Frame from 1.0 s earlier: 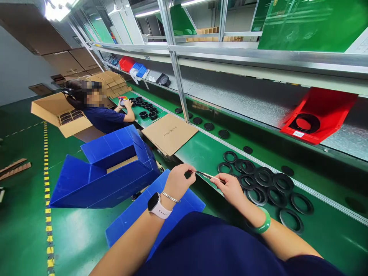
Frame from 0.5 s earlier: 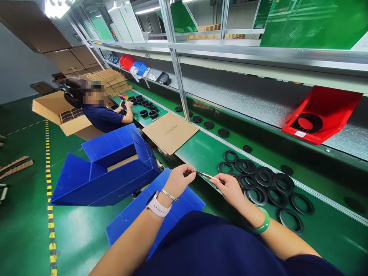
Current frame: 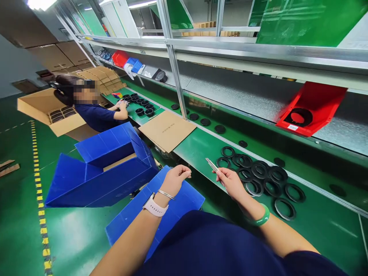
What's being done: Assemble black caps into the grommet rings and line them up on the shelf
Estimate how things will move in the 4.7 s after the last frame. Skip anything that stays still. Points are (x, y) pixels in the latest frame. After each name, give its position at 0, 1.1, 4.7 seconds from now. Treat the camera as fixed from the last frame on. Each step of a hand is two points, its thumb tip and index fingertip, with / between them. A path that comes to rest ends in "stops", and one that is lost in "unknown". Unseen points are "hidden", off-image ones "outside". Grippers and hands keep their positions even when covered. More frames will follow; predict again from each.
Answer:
slim metal utility knife: (214, 168) (334, 119) hidden
blue corrugated plastic box: (151, 215) (151, 215) (161, 210)
left hand: (190, 172)/(190, 173) (202, 168)/(198, 173) (163, 213)/(158, 215)
right hand: (215, 171)/(213, 175) (294, 145)/(302, 141) (256, 159)/(256, 159)

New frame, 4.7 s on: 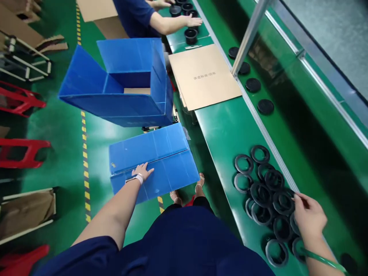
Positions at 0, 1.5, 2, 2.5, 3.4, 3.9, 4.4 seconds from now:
blue corrugated plastic box: (153, 163) (149, 172) (146, 165) (147, 170) (139, 167) (139, 171) (154, 167)
left hand: (153, 166)/(148, 164) (149, 213)/(155, 213) unknown
right hand: (296, 197)/(295, 195) (158, 216)/(169, 203) (160, 190)/(164, 193) (159, 174)/(161, 175) (202, 141)/(206, 131) (189, 154)/(196, 150) (192, 172)/(199, 163)

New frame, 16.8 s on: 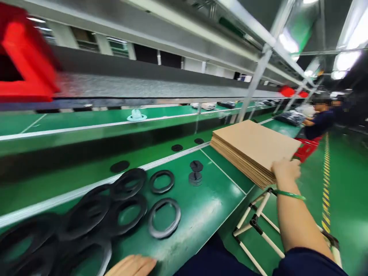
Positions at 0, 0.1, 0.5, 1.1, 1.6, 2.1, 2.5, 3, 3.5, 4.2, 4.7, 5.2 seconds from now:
brown cardboard sheet: (257, 142) (259, 143) (223, 138) stops
round black cap: (120, 166) (120, 166) (120, 166) (115, 171) (120, 162) (158, 180) (148, 202) (149, 205) (151, 206) (149, 207) stops
black grommet ring: hidden hidden hidden hidden hidden (149, 202) (155, 206) (150, 207) (151, 208) (149, 209) stops
right hand: (275, 162)/(283, 161) (268, 155)/(276, 152) (192, 171)/(190, 171) (114, 171)/(112, 170) (121, 162)/(120, 161) (159, 178)/(157, 178) (152, 198)/(149, 199) (153, 203)/(150, 207) (153, 205)/(151, 207) (151, 208)/(151, 209) (155, 209)/(153, 210) (151, 210)/(149, 209)

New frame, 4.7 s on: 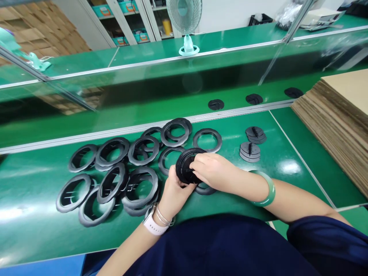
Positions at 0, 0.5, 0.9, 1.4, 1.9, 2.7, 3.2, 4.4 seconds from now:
round black cap: (190, 166) (189, 166) (189, 165) (188, 168) (189, 170) (187, 170) (206, 132) (154, 105)
black grommet ring: (190, 166) (190, 166) (190, 165) (188, 168) (189, 170) (187, 170) (206, 134) (155, 106)
black grommet ring: (175, 132) (175, 132) (175, 132) (175, 132) (175, 132) (175, 132) (175, 133) (203, 178)
left hand: (198, 181)/(185, 172) (197, 181)/(184, 171) (196, 181)/(183, 167) (196, 184)/(178, 161) (186, 173)/(180, 164) (183, 172)/(180, 164) (164, 131)/(163, 127) (187, 199)/(184, 173)
right hand: (196, 170)/(194, 169) (192, 169)/(190, 167) (194, 167)/(185, 160) (194, 155)/(193, 152) (193, 159)/(195, 159) (188, 173)/(191, 160) (207, 130)/(206, 127) (158, 111)/(155, 109)

